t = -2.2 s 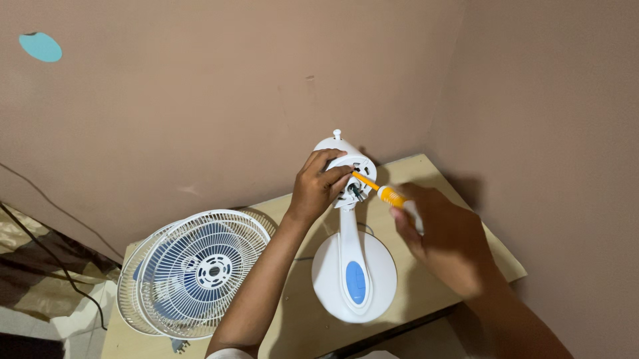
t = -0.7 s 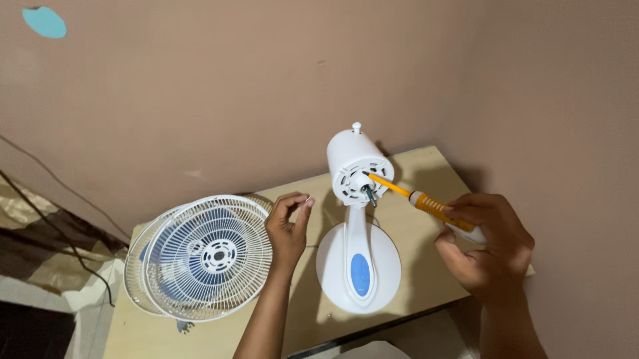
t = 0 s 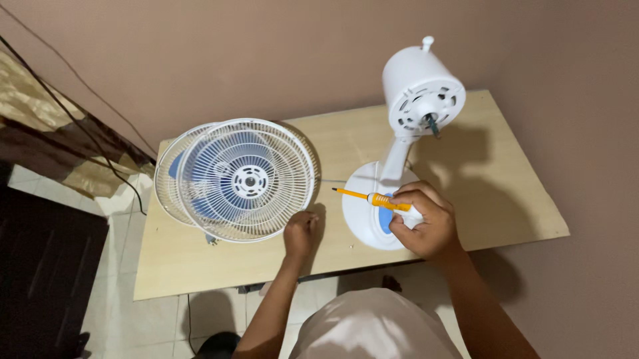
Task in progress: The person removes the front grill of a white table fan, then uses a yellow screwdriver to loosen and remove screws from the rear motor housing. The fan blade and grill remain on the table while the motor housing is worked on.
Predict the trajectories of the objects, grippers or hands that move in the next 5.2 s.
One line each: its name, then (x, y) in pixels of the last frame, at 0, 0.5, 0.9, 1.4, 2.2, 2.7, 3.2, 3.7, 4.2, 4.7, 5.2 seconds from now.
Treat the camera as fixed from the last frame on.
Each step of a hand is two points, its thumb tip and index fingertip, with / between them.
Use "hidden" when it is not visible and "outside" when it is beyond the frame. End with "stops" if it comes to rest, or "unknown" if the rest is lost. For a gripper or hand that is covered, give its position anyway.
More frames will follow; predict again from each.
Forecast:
yellow screwdriver: (379, 200) (378, 221) (346, 244) (315, 231) (264, 210) (269, 212) (305, 212) (376, 210) (427, 228) (454, 225) (476, 172)
white round fan grill: (248, 181) (248, 181) (248, 181) (250, 184) (195, 172) (192, 171) (198, 167) (212, 173) stops
small metal screw: hidden hidden hidden hidden hidden hidden hidden (302, 215) (323, 218) hidden hidden
left hand: (313, 219)/(313, 216) (311, 225)/(314, 220) (307, 226)/(310, 222) (260, 236)/(259, 233) (190, 209)/(189, 209) (191, 214)/(189, 213) (195, 211)/(190, 207) (298, 214)/(299, 212) (320, 220)/(318, 215) (351, 174)/(344, 159) (421, 132)/(387, 84)
right hand: (396, 216)/(396, 200) (396, 232)/(399, 220) (336, 205)/(339, 213) (312, 202)/(313, 210) (262, 180)/(262, 187) (256, 176)/(271, 188) (301, 171)/(306, 183) (400, 184)/(397, 181) (457, 206)/(446, 214) (493, 238)/(481, 229) (486, 202)/(499, 183)

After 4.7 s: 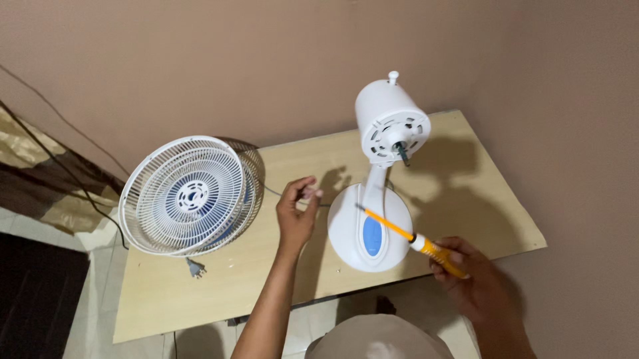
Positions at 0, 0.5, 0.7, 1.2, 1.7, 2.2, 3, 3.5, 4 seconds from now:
yellow screwdriver: (417, 241) (418, 190) (415, 189) (415, 189) (409, 191) (408, 185) (398, 184) (397, 192) (406, 187)
left hand: (318, 195)/(311, 181) (379, 155)/(347, 112) (381, 150)/(349, 102) (379, 148)/(351, 95) (379, 151)/(352, 90) (381, 148)/(351, 91) (380, 172)/(385, 180) (385, 175)/(399, 173) (393, 174)/(402, 169)
right hand: (452, 253)/(442, 245) (428, 217)/(437, 199) (424, 218)/(433, 200) (422, 216)/(432, 200) (415, 217)/(430, 204) (411, 219)/(419, 197) (412, 225)/(404, 204) (398, 237)/(434, 194) (418, 223)/(427, 202)

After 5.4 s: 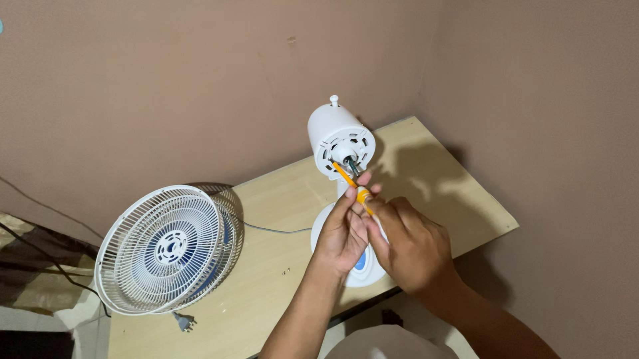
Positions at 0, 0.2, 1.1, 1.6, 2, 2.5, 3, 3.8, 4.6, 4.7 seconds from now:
left hand: (352, 194)/(367, 178) (354, 193)/(367, 177) (352, 192)/(362, 176) (332, 176)/(321, 163) (330, 164)/(322, 155) stops
right hand: (368, 225)/(372, 202) (362, 233)/(372, 198) (368, 223)/(375, 192) (362, 226)/(370, 195) (362, 223)/(366, 200) (356, 220)/(363, 199) (370, 215)/(377, 188) (362, 217)/(375, 186) (363, 217)/(364, 199) (363, 217)/(365, 199)

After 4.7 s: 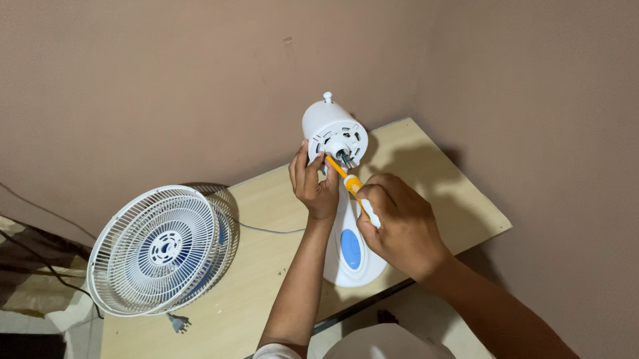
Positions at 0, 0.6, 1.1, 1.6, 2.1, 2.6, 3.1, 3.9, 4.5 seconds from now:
yellow screwdriver: (352, 184) (363, 204) (365, 230) (349, 258) (367, 259) (408, 230) (395, 208) (393, 208) (381, 211)
small metal screw: (326, 155) (327, 176) (274, 247) (279, 272) hidden hidden hidden hidden hidden
left hand: (328, 158)/(320, 154) (331, 175)/(321, 174) (279, 248)/(274, 245) (279, 276)/(281, 273) (275, 272)/(277, 264) (295, 229)/(288, 219) (340, 182)/(320, 167) (338, 178)/(317, 162) (328, 168)/(308, 139)
right hand: (362, 213)/(364, 194) (375, 231)/(379, 210) (376, 238)/(384, 222) (360, 263)/(366, 247) (379, 267)/(387, 252) (421, 246)/(439, 239) (405, 226)/(421, 216) (405, 227)/(420, 216) (390, 232)/(401, 226)

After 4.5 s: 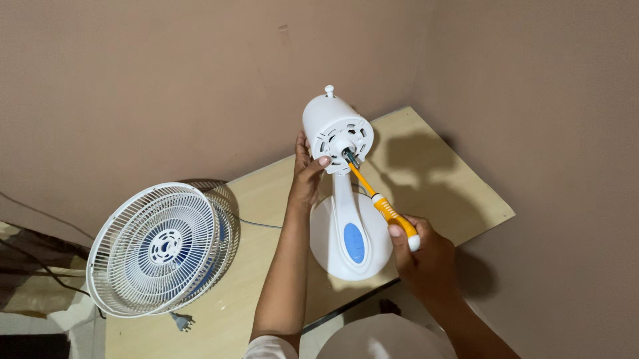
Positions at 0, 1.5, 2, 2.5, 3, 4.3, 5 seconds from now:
left hand: (326, 160)/(305, 130) (315, 163)/(304, 142) (363, 191)/(372, 194) (373, 198)/(385, 192) (378, 201)/(388, 190) (379, 203)/(390, 187) (343, 164)/(355, 166)
right hand: (392, 226)/(402, 220) (397, 212)/(408, 189) (398, 239)/(381, 226) (394, 232)/(404, 208) stops

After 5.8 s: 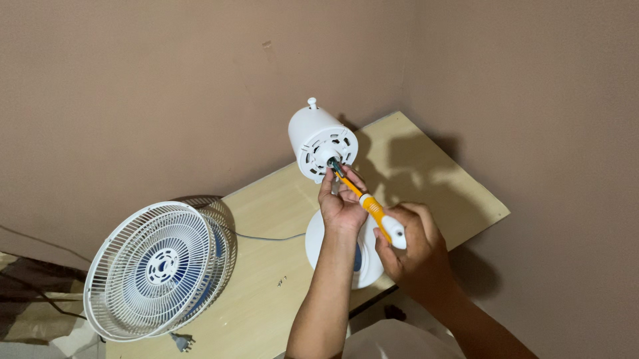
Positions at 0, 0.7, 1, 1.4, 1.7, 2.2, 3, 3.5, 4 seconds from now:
yellow screwdriver: (369, 203) (364, 203) (365, 202) (367, 201) (366, 203) (367, 201) (370, 209) (393, 229) (358, 262)
small metal screw: hidden hidden hidden hidden hidden hidden (335, 175) (344, 203) (285, 274)
left hand: (329, 167)/(339, 166) (328, 164)/(336, 163) (327, 164)/(335, 163) (327, 163)/(336, 162) (326, 164)/(335, 164) (326, 164)/(335, 162) (331, 170)/(341, 167) (339, 200)/(344, 200) (287, 275)/(288, 269)
right hand: (378, 232)/(390, 207) (376, 234)/(382, 210) (374, 232)/(379, 209) (373, 226)/(387, 201) (372, 229)/(391, 199) (372, 221)/(391, 197) (382, 235)/(383, 221) (404, 244)/(412, 230) (369, 271)/(372, 257)

